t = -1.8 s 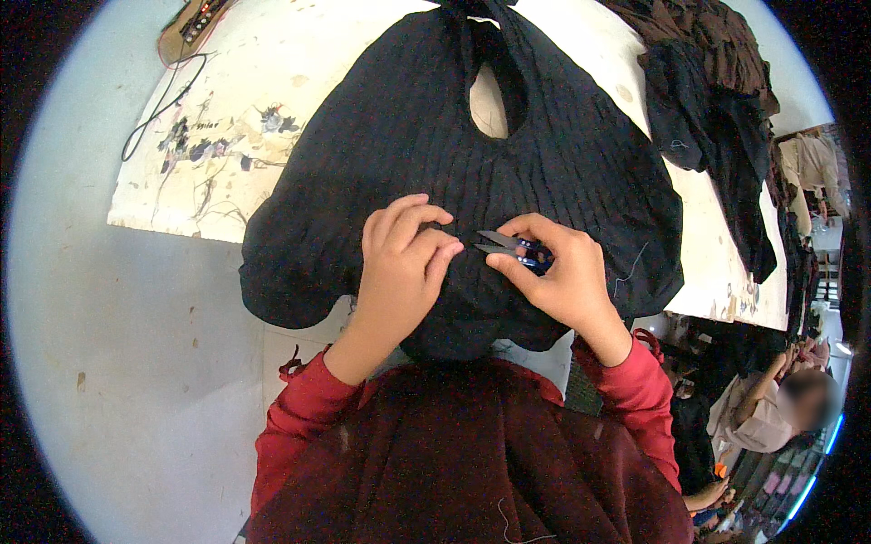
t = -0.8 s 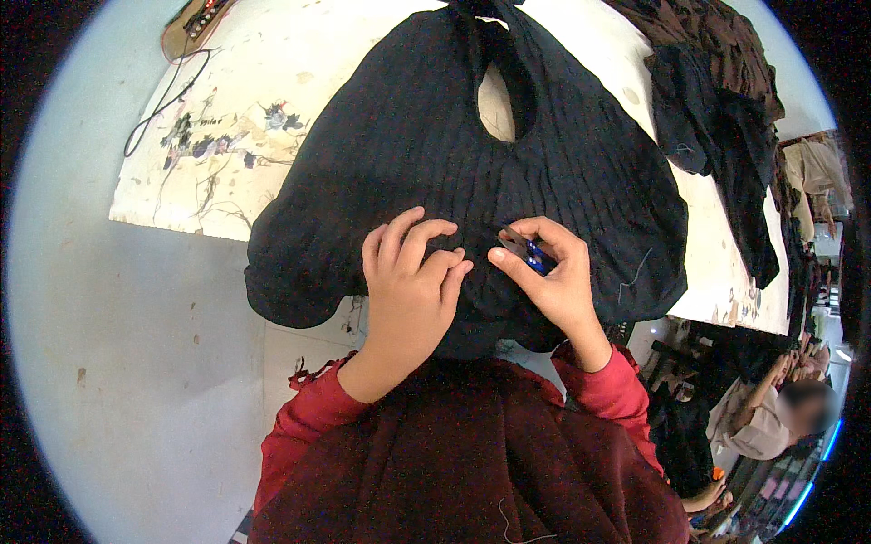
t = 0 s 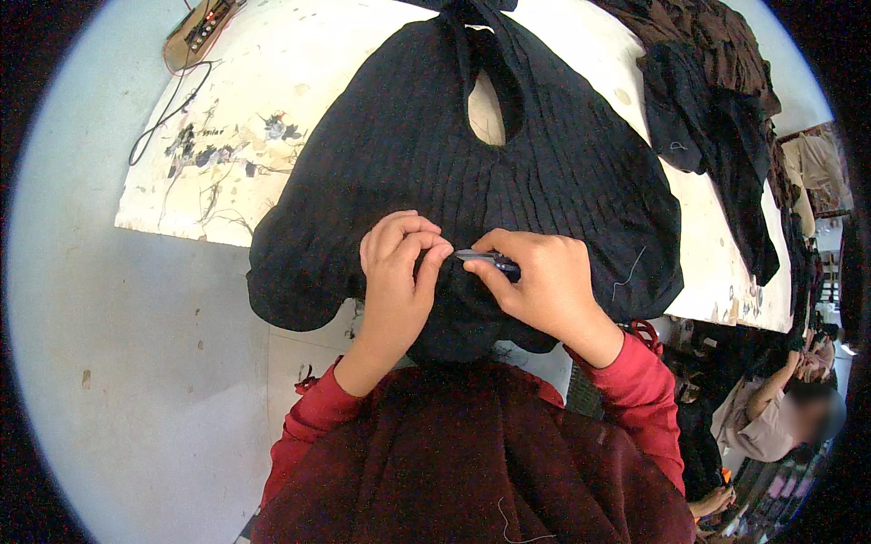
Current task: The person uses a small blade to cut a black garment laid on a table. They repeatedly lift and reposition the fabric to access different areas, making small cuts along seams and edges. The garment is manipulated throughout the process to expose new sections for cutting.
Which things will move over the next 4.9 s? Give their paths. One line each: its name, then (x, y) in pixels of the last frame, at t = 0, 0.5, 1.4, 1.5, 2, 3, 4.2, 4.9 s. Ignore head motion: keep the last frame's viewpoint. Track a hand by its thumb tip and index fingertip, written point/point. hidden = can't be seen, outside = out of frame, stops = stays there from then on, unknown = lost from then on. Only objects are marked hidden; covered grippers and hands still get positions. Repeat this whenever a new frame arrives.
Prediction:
black pleated garment: (460, 190) (474, 219) (482, 236) (480, 229) (476, 229) (475, 240) (474, 252) (488, 216)
blue-handled thread snips: (490, 260) (551, 285) (538, 231) (525, 214) (522, 208) (525, 208) (491, 211) (545, 198)
left hand: (443, 248)/(437, 246) (441, 290)/(434, 282) (467, 203)/(466, 198) (468, 198)/(466, 194) (465, 188)/(469, 182) (472, 226)/(468, 202) (476, 229)/(478, 204) (482, 222)/(469, 177)
right hand: (469, 268)/(484, 252) (518, 286)/(533, 265) (518, 243)/(528, 216) (514, 224)/(521, 204) (518, 217)/(518, 197) (505, 217)/(507, 191) (472, 223)/(460, 182) (533, 206)/(521, 181)

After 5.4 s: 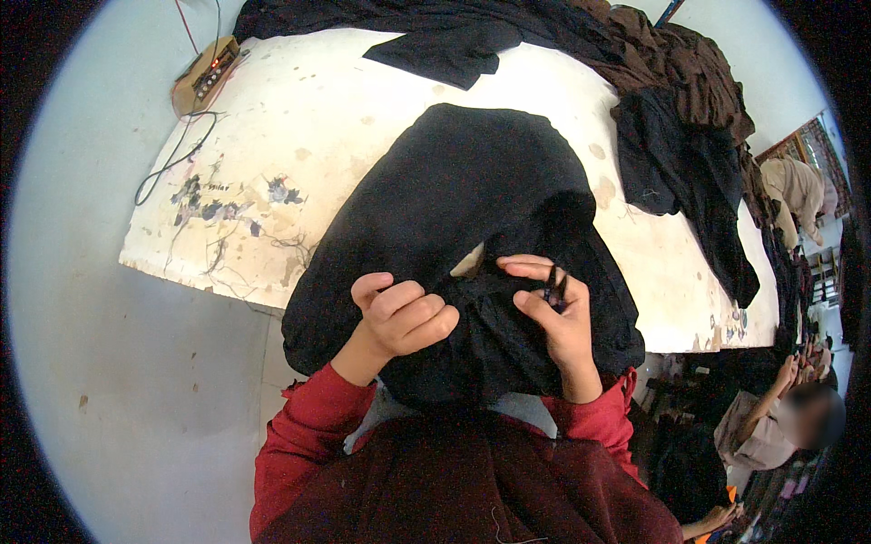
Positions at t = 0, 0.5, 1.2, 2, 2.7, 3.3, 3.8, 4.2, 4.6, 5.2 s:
black pleated garment: (474, 294) (473, 294) (469, 293) (459, 291) (458, 273) (460, 267) (449, 265) (444, 266) stops
blue-handled thread snips: (554, 287) (539, 270) (518, 315) (511, 309) (516, 292) (529, 309) (536, 308) (520, 321) (517, 310) (525, 320)
left hand: (441, 304)/(446, 320) (442, 306)/(450, 322) (443, 309)/(449, 323) (445, 313)/(450, 329) (444, 317)/(447, 329) (444, 317)/(447, 330) (433, 321)/(429, 341) (432, 320)/(431, 340) (429, 322)/(433, 341) (450, 306)/(449, 313)
right hand: (510, 302)/(501, 273) (492, 269)/(496, 253) (492, 315)/(501, 297) (488, 315)/(499, 294) (482, 295)/(484, 269) (500, 315)/(508, 297) (494, 317)/(490, 282) (491, 324)/(486, 299) (499, 326)/(508, 299) (508, 304)/(493, 288)

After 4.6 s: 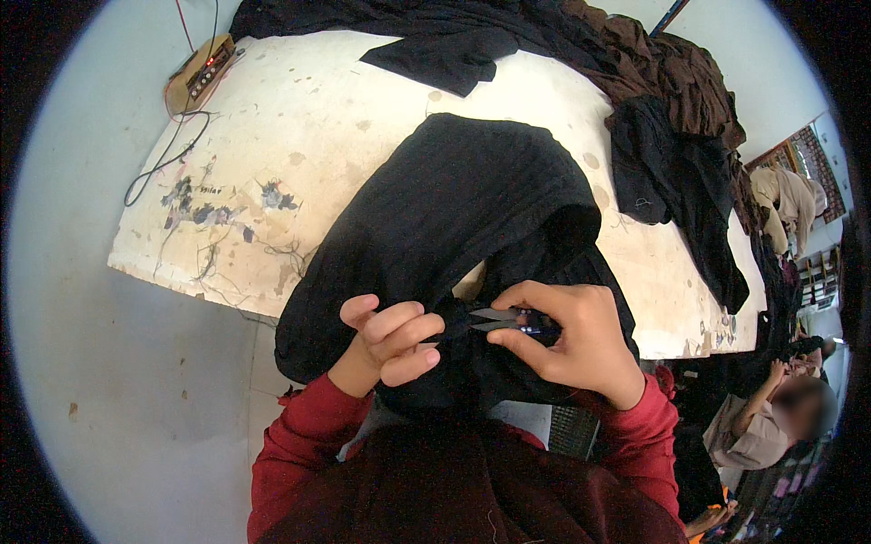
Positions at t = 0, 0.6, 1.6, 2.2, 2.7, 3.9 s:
black pleated garment: (438, 279) (436, 280) (507, 302) (499, 280) (506, 281) (507, 274)
blue-handled thread snips: (514, 321) (522, 330) (582, 233) (567, 204) (598, 210) (602, 227)
left hand: (426, 333)/(432, 352) (447, 317)/(447, 324) (481, 307)/(470, 284) (453, 154)/(455, 158) (453, 158)/(461, 192) (462, 162)/(473, 178)
right hand: (497, 337)/(506, 310) (505, 314)/(491, 299) (549, 219)/(570, 194) (536, 195)/(533, 193) (583, 195)/(566, 211) (541, 225)/(549, 190)

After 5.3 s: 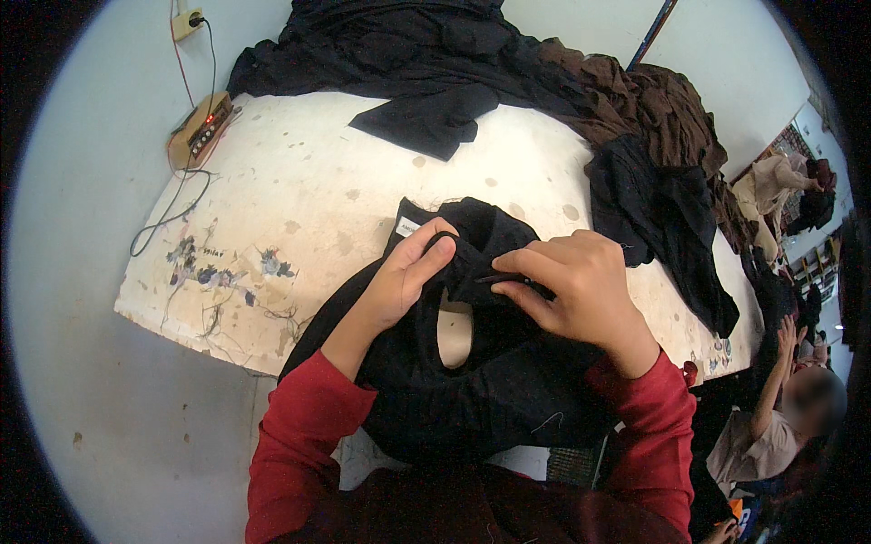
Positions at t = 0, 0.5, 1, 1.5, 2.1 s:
blue-handled thread snips: (509, 279) (511, 279) (587, 258) (564, 308) (552, 298)
left hand: (452, 238)/(457, 249) (453, 240)/(456, 250) (449, 240)/(453, 252) (463, 271)/(445, 245) (391, 290)/(415, 264)
right hand: (503, 286)/(511, 269) (507, 287)/(511, 269) (537, 263)/(552, 241) (549, 293)/(549, 301) (536, 287)/(536, 294)

